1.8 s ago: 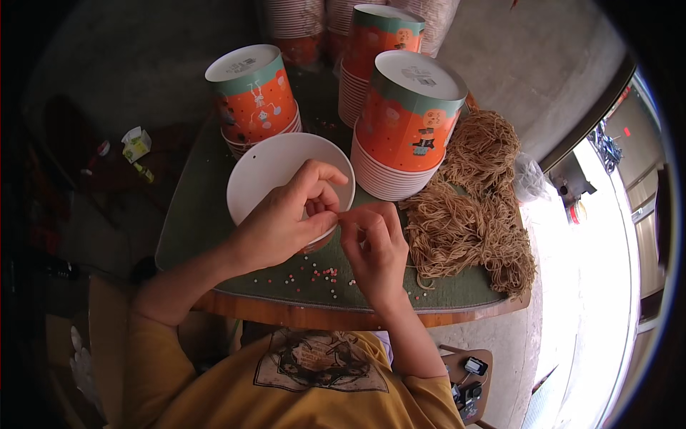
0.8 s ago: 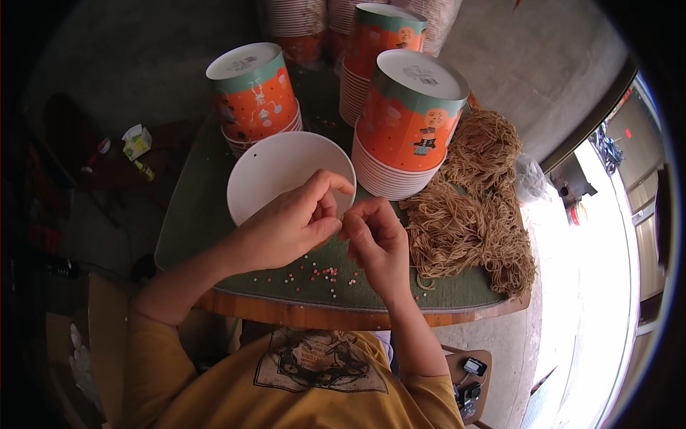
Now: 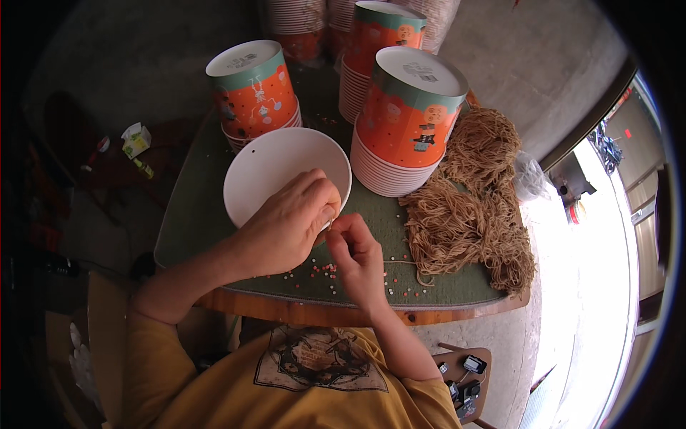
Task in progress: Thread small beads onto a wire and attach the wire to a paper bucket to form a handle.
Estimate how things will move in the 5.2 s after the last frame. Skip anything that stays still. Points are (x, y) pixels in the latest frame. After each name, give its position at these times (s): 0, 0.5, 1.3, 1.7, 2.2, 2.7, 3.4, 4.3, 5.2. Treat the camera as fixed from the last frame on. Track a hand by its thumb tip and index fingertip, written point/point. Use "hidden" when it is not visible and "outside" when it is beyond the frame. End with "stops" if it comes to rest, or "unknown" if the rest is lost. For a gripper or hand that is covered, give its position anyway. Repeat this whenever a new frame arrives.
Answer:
orange paper bucket with white interior: (287, 184) (300, 182) (302, 185) (301, 178) (303, 162) (291, 157) (263, 178) (265, 176) (271, 185)
length of tan twine: (332, 223) (332, 236) (317, 285) (296, 296) (278, 275) (334, 246) (318, 174) (314, 168) (305, 184)
left hand: (328, 213)/(327, 209) (325, 225)/(329, 212) (311, 268)/(309, 252) (308, 239)/(320, 246) (278, 205)/(296, 207) (306, 193)/(298, 169) (286, 249)/(265, 238) (290, 229)/(289, 221) (287, 232)/(305, 207)
right hand: (330, 231)/(330, 236) (334, 242)/(334, 247) (314, 303)/(306, 299) (295, 322)/(299, 320) (283, 310)/(281, 307) (414, 285)/(384, 301) (384, 192)/(376, 206) (332, 238)/(340, 237) (320, 226)/(331, 230)

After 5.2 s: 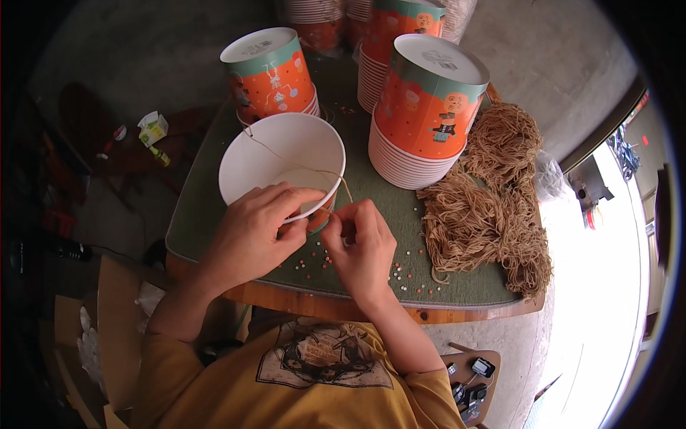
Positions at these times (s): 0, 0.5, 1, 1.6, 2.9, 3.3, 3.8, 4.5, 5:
left hand: (299, 221)/(318, 195) (304, 202)/(318, 190) (314, 200)/(311, 203) (320, 232)/(320, 219) (305, 218)/(319, 192) (305, 218)/(321, 193) (305, 195)/(315, 189) (303, 176)/(300, 174) (326, 199)/(334, 186)
right hand: (334, 215)/(344, 220) (329, 215)/(340, 218) (324, 217)/(336, 217) (338, 232)/(341, 234) (323, 216)/(333, 220) (323, 213)/(334, 217) (319, 212)/(331, 215) (337, 200)/(341, 190) (328, 177)/(324, 179)

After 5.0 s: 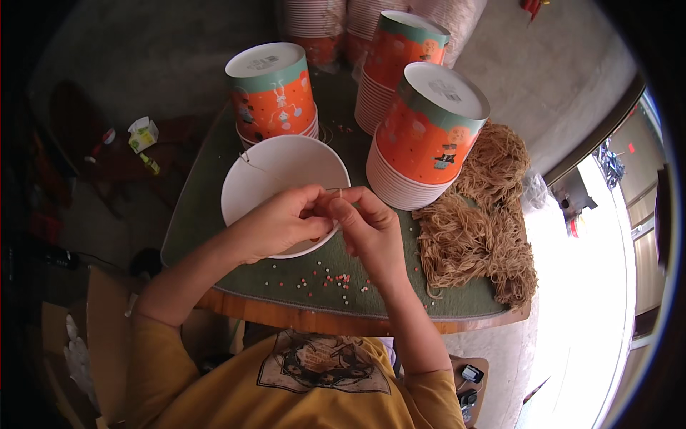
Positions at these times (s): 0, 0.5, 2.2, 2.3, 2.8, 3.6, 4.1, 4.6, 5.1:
length of tan twine: (337, 192) (338, 192) (336, 210) (336, 210) (342, 214) (341, 224) (338, 227) (341, 221) (348, 221)
left hand: (333, 223)/(339, 210) (329, 203)/(330, 211) (335, 215)/(347, 207) (336, 215)/(348, 207) (339, 213)/(350, 201) (332, 226)/(330, 218) (328, 224)/(327, 218) (332, 225)/(335, 202) (338, 225)/(338, 198)
right hand: (335, 202)/(330, 203) (357, 203)/(348, 197) (348, 228)/(344, 221) (348, 227)/(344, 221) (348, 223)/(360, 222) (342, 233)/(351, 231) (338, 237)/(348, 234) (348, 225)/(354, 225) (356, 233)/(364, 225)

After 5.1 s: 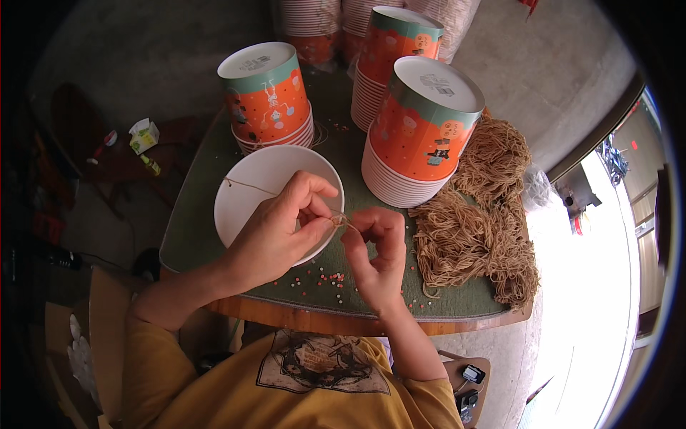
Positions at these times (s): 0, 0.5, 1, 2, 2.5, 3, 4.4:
left hand: (328, 224)/(328, 196) (330, 229)/(334, 203) (332, 227)/(335, 201) (332, 229)/(343, 202) (332, 231)/(343, 203) (332, 230)/(347, 203) (324, 231)/(323, 223)
right hand: (348, 232)/(355, 223) (343, 233)/(349, 224) (343, 235)/(350, 227) (361, 223)/(348, 226) (365, 227)/(349, 224) (348, 236)/(353, 229) (351, 234)/(348, 229)

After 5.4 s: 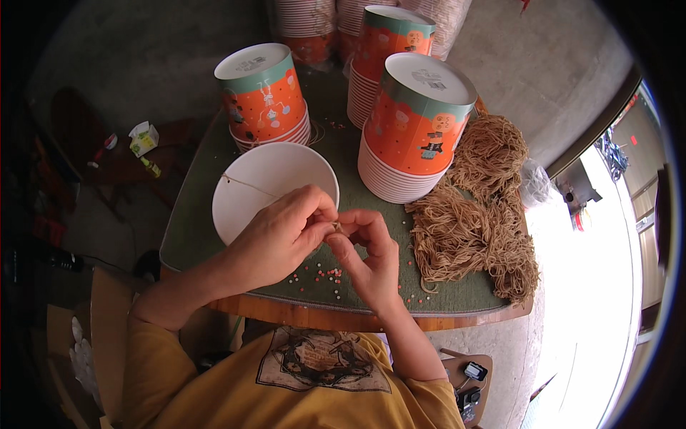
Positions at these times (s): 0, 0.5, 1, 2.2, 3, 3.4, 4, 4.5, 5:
orange paper bucket with white interior: (275, 199) (276, 199) (275, 199) (274, 189) (280, 191) (307, 188) (304, 188) (306, 189) (311, 187)
length of tan twine: (337, 225) (333, 226) (333, 222) (284, 253) (294, 243) (314, 245) (322, 231) (323, 230) (328, 197)
left hand: (327, 228)/(324, 218) (324, 225)/(321, 214) (318, 222)/(321, 210) (280, 267)/(272, 255) (274, 253)/(280, 251) (265, 235)/(273, 239) (279, 239)/(288, 236) (274, 235)/(282, 234) (260, 227)/(260, 188)
right hand: (330, 237)/(342, 220) (334, 236)/(344, 230) (340, 240)/(350, 234) (300, 276)/(301, 262) (294, 284)/(292, 272) (294, 277)/(296, 266) (296, 274)/(293, 264) (298, 281)/(290, 271) (334, 204)/(332, 194)

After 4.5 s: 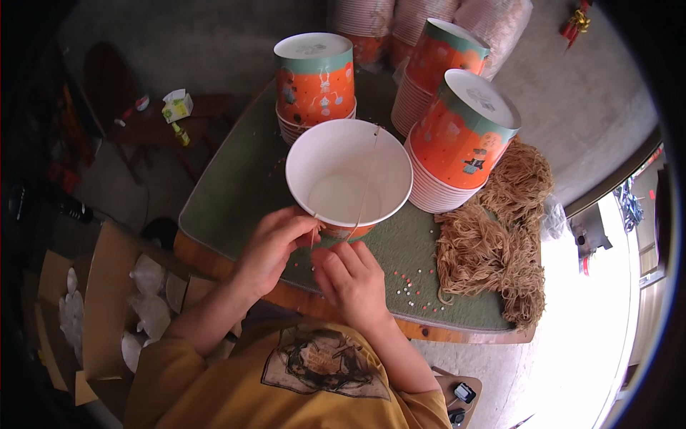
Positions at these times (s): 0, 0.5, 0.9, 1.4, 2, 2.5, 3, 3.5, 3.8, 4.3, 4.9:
orange paper bucket with white interior: (349, 179) (359, 178) (340, 185) (326, 72) (317, 42) (294, 36) (305, 18) (315, 61) (317, 72) (315, 77) (315, 77)
length of tan twine: (357, 223) (371, 191) (400, 110) hidden hidden hidden hidden hidden hidden hidden hidden
left hand: (308, 219)/(316, 220) (289, 211)/(297, 172) (286, 201)/(287, 164) (273, 139)/(246, 31) (284, 77)/outside unknown
right hand: (322, 269)/(318, 257) (374, 199)/(376, 188) (414, 88)/(406, 91) (380, 24)/(369, 21) (378, 8)/(366, 12) (354, 16)/(345, 35) (345, 28)/(353, 34) (348, 73)/(355, 71) (348, 85)/(355, 80) (358, 104)/(368, 83) (474, 109)/(484, 99)

